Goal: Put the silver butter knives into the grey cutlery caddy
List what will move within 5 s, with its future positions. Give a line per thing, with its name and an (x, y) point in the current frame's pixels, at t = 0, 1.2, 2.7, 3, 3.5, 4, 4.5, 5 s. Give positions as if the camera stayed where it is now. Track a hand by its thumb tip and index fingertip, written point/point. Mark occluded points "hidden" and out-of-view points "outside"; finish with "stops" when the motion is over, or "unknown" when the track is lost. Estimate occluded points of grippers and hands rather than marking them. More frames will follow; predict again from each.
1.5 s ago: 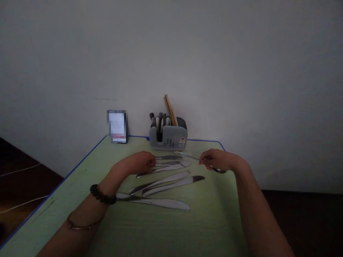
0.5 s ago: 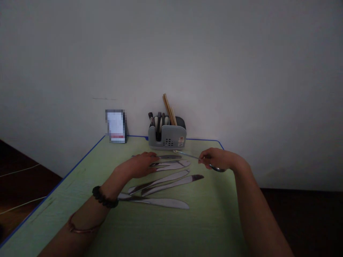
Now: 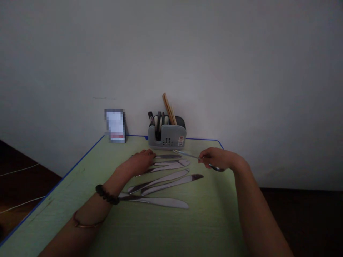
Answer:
silver spoon: (198, 158) (199, 158) (203, 158) (204, 158) (203, 159) (198, 159) (186, 155) (177, 137)
silver butter knife: (159, 181) (159, 181) (159, 181) (175, 182) (169, 177) (166, 178) (158, 178) (158, 178)
silver butter knife: (163, 163) (159, 164) (157, 166) (157, 166) (166, 164) (164, 165) (156, 163) (156, 163)
left hand: (153, 163)/(156, 158) (149, 160)/(151, 162) (165, 189)/(170, 186) (167, 187)/(168, 188) (164, 179)/(165, 164) (163, 174)/(163, 155) (171, 141)/(168, 145) (164, 131)/(167, 132)
right hand: (201, 160)/(201, 165) (202, 160)/(202, 165) (206, 161)/(204, 165) (207, 161)/(206, 165) (206, 160)/(205, 165) (199, 160)/(200, 165) (187, 158)/(190, 166) (180, 140)/(182, 148)

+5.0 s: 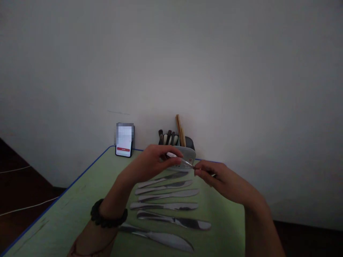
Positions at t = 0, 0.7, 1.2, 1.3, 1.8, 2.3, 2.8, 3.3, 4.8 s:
silver spoon: (193, 166) (200, 166) (199, 162) (206, 170) (209, 157) (207, 156) (198, 157) (199, 126) (171, 137)
left hand: (181, 160)/(182, 159) (180, 150)/(177, 148) (184, 157)/(181, 157) (184, 155)/(181, 157) (187, 160)/(186, 172) (182, 162)/(180, 169) (172, 166)/(171, 172) (165, 152)/(164, 145) (161, 155)/(160, 150)
right hand: (196, 170)/(196, 178) (199, 169)/(196, 175) (201, 167)/(198, 171) (204, 163)/(202, 166) (221, 153)/(212, 152) (225, 148)/(216, 152) (219, 149)/(212, 152) (214, 121)/(206, 122) (168, 132)/(170, 130)

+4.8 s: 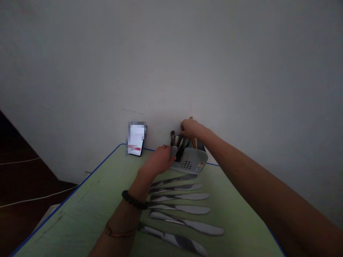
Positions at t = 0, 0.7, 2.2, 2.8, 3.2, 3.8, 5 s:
silver butter knife: (170, 238) (170, 238) (170, 238) (175, 250) (178, 235) (181, 216) (183, 207)
silver butter knife: (185, 223) (185, 223) (184, 224) (185, 226) (186, 227) (185, 209) hidden
silver butter knife: (177, 208) (177, 208) (184, 210) (189, 215) (188, 218) (187, 204) hidden
silver butter knife: (179, 196) (179, 196) (182, 201) (187, 206) (186, 208) (185, 198) hidden
silver butter knife: (175, 188) (175, 188) (183, 193) (188, 199) (183, 198) (185, 193) hidden
silver butter knife: (174, 179) (174, 179) (181, 182) (181, 189) (178, 187) (180, 186) (186, 198)
left hand: (174, 156)/(172, 151) (175, 157)/(172, 151) (178, 211)/(177, 187) (179, 233)/(183, 200) (182, 216)/(181, 192) (176, 211)/(178, 187) (178, 204)/(180, 193)
right hand: (181, 133)/(182, 132) (194, 137)/(193, 134) (191, 215)/(192, 191) (201, 216)/(201, 192) (194, 236)/(195, 197) (193, 218)/(194, 191) (198, 209)/(195, 199)

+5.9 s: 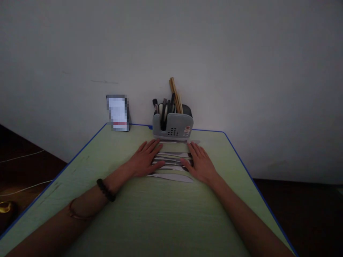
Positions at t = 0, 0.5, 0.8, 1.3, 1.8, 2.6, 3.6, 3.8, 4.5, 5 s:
silver butter knife: (163, 176) (168, 176) (168, 175) (155, 180) (165, 175) (174, 176) (172, 175) (172, 174) (173, 175) (175, 176)
silver butter knife: hidden hidden hidden (167, 162) (167, 163) (168, 162) (168, 161) (168, 160) (173, 161) (177, 162)
silver butter knife: hidden hidden hidden (168, 159) (167, 159) (168, 157) (168, 157) (168, 157) (173, 157) (178, 159)
silver butter knife: (176, 141) (174, 153) (174, 154) (170, 156) (171, 155) (171, 154) (170, 154) (170, 152) (176, 154) (180, 155)
left hand: (164, 162)/(163, 145) (165, 172)/(167, 151) (164, 174)/(168, 153) (142, 173)/(149, 160) (145, 174)/(146, 165) unknown
right hand: (182, 159)/(188, 143) (174, 174)/(177, 154) (175, 171)/(177, 155) (177, 169)/(176, 157) (177, 168)/(177, 156) (176, 168)/(175, 156) (173, 174)/(175, 153) (173, 172)/(176, 152) (204, 148)/(193, 144) (218, 144)/(197, 143)

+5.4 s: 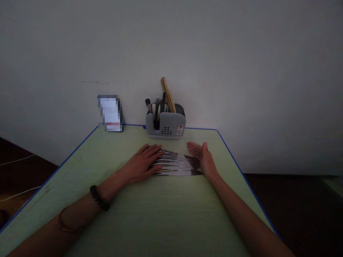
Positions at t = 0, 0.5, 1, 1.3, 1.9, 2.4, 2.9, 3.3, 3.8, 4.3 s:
silver butter knife: (168, 174) (161, 170) (155, 166) (150, 164) (148, 165) (147, 163) (145, 164) (153, 167) (161, 171) (161, 168)
silver butter knife: (173, 153) (164, 150) (162, 151) (161, 150) (159, 150) (158, 149) (154, 151) (160, 153) (168, 156) (165, 157)
left hand: (161, 167)/(164, 152) (187, 178)/(189, 157) (182, 170)/(187, 158) (180, 167)/(186, 159) (180, 164)/(183, 158) (180, 165)/(183, 160) (180, 163)/(182, 158) (179, 161)/(181, 156) (173, 163)/(173, 154) (153, 171)/(158, 155)
right hand: (205, 142)/(188, 144) (209, 139)/(196, 144) (196, 163)/(190, 155) (189, 165)/(185, 157) (191, 160)/(187, 158) (190, 163)/(186, 160) (190, 159)/(184, 157) (189, 160)/(184, 155) (188, 165)/(188, 162) (182, 169)/(178, 159)

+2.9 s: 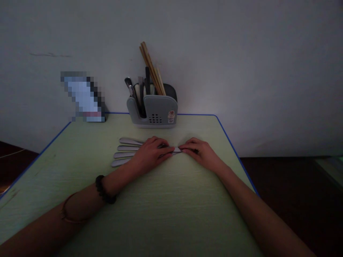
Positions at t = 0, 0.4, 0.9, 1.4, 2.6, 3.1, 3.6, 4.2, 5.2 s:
silver butter knife: (124, 161) (134, 164) (145, 168) (148, 164) (149, 164) (155, 171) stops
silver butter knife: (140, 143) (148, 145) (157, 148) (154, 148) (153, 154) (153, 151) (150, 126) (172, 91) outside
left hand: (171, 154)/(175, 149) (170, 152)/(174, 147) (164, 155)/(165, 144) (140, 165)/(147, 147) (133, 164)/(137, 158) (130, 157)/(134, 156) (145, 130)/(143, 126) (111, 92)/(104, 115) (128, 104)/(129, 108)
right hand: (183, 150)/(177, 147) (182, 151)/(177, 145) (181, 157)/(181, 153) (173, 162)/(170, 151) (176, 158)/(173, 151) (177, 159)/(176, 148) (159, 136)/(154, 129) (178, 96)/(178, 104) unknown

